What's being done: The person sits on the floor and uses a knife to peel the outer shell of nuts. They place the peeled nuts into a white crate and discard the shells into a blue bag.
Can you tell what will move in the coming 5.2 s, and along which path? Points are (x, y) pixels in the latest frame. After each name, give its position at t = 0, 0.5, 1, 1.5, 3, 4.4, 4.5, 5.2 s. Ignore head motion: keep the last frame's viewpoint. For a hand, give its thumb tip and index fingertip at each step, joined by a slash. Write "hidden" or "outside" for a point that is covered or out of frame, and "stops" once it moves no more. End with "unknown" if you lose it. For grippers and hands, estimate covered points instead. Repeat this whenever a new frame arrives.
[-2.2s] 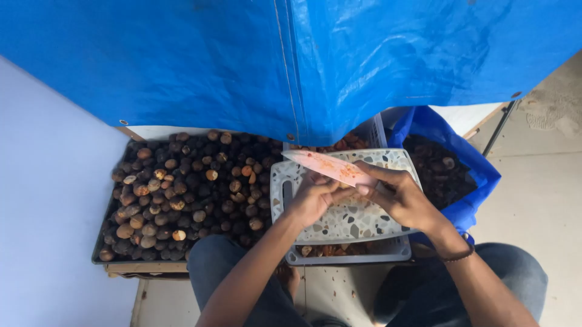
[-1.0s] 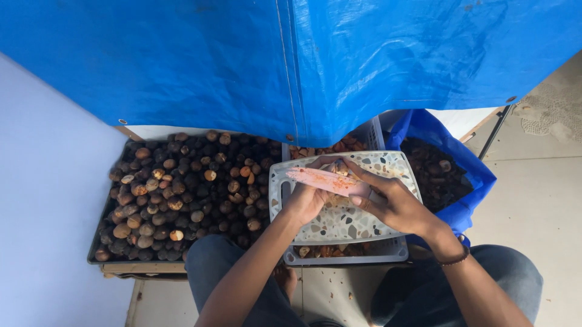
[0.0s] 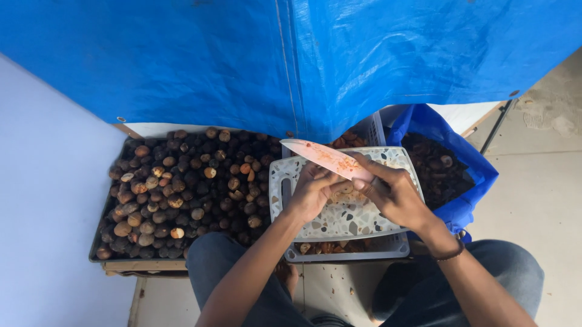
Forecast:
pink-bladed knife: (333, 162) (335, 176) (329, 174) (342, 152) (331, 171) (331, 172) stops

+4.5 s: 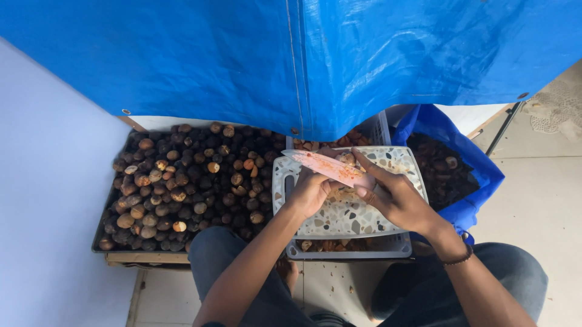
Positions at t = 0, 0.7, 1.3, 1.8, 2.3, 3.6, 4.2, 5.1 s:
pink-bladed knife: (336, 170) (338, 174) (341, 172) (346, 161) (341, 175) (334, 168) (337, 162) (337, 165)
left hand: (337, 167)/(338, 152) (336, 169)/(334, 156) (339, 168)/(336, 155) (346, 172)/(346, 158) (340, 171)/(339, 151) (345, 168)/(340, 155) stops
right hand: (360, 191)/(355, 156) (359, 193)/(354, 156) (362, 194)/(357, 156) (372, 185)/(364, 157) (362, 195)/(357, 156) (356, 188)/(352, 165) (360, 183)/(353, 151) (360, 188)/(357, 155)

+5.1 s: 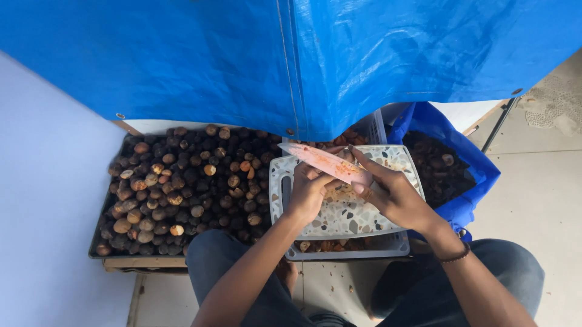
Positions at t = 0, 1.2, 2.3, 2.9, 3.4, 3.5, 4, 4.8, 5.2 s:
pink-bladed knife: (333, 165) (336, 175) (334, 182) (334, 181) (338, 170) (338, 180) (335, 184) (335, 178) (336, 175)
left hand: (344, 167)/(341, 150) (327, 168)/(326, 157) (340, 169)/(342, 163) (336, 164)/(339, 162) (338, 174)/(340, 166) (328, 164)/(334, 162) (341, 163)/(347, 155) (339, 169)/(341, 159) (333, 162)/(336, 153)
right hand: (356, 188)/(353, 155) (357, 190)/(349, 155) (362, 197)/(349, 166) (359, 197)/(347, 157) (366, 194)/(354, 166) (364, 200)/(353, 160) (358, 196)/(345, 160) (359, 195)/(350, 160) (359, 191)/(349, 154)

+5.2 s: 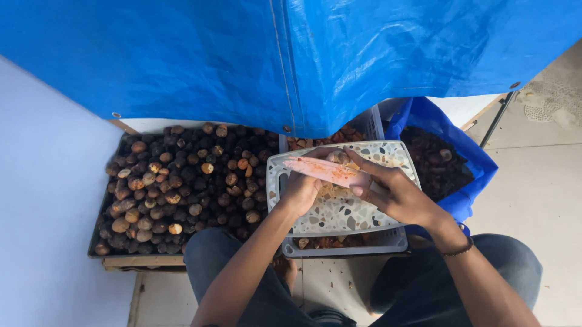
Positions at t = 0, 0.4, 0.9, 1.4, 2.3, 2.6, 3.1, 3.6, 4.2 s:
pink-bladed knife: (333, 173) (330, 175) (331, 156) (329, 164) (328, 161) (329, 152) (327, 164) (333, 157) (330, 162)
left hand: (330, 159)/(334, 150) (331, 157)/(336, 149) (340, 167)/(339, 156) (337, 165)/(330, 147) (339, 165)/(333, 151) (337, 164)/(331, 147) (338, 166)/(332, 148) stops

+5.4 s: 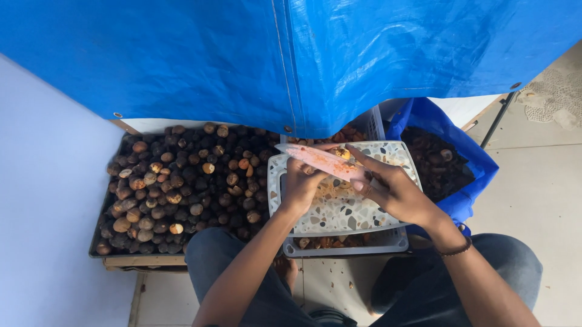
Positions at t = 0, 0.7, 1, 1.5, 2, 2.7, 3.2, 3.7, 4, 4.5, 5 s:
pink-bladed knife: (331, 164) (336, 158) (334, 172) (328, 182) (330, 178) (328, 186) (330, 182) (332, 171) (396, 132) (431, 152) (425, 148)
small tan nut: (343, 154) (345, 158) (346, 160) (342, 167) (344, 169) (346, 172) (347, 170) (343, 169) (341, 169) (327, 138) hidden
left hand: (340, 166)/(332, 145) (342, 168)/(339, 156) (338, 167)/(337, 143) (335, 167)/(336, 160) (340, 181)/(338, 171) (341, 169)/(342, 166) (341, 168)/(340, 165) (343, 177)/(343, 168) (337, 166)/(339, 154) (310, 142)/(313, 140) (312, 137)/(326, 123)
right hand: (354, 184)/(347, 150) (362, 180)/(350, 152) (359, 189)/(348, 148) (355, 198)/(342, 159) (355, 194)/(339, 162) (354, 199)/(340, 158) (357, 194)/(344, 153) (358, 187)/(343, 159) (411, 155)/(427, 118) (431, 170)/(454, 130) (433, 173)/(447, 131)

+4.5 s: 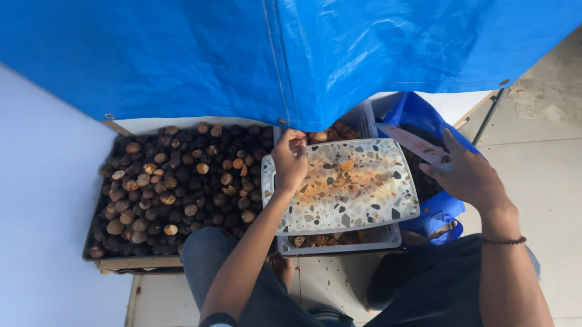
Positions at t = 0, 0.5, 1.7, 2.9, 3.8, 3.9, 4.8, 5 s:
pink-bladed knife: (422, 148) (416, 144) (405, 148) (394, 154) (381, 130) (381, 133) (363, 182) (359, 204)
small tan nut: (320, 136) hidden (311, 162) (304, 126) hidden hidden (308, 160) (306, 164)
left hand: (303, 140)/(306, 138) (305, 135)/(319, 121) (317, 164)/(309, 160) (300, 125)/(301, 127) (324, 150)/(329, 139) (322, 143)/(329, 131) (309, 157)/(313, 165) (307, 159)/(310, 169)
right hand: (422, 166)/(444, 125) (424, 169)/(437, 127) (408, 167)/(418, 128) (400, 171)/(400, 161) (392, 148)/(394, 140) (391, 151)/(393, 142) (384, 209)/(374, 198) (388, 226)/(366, 206)

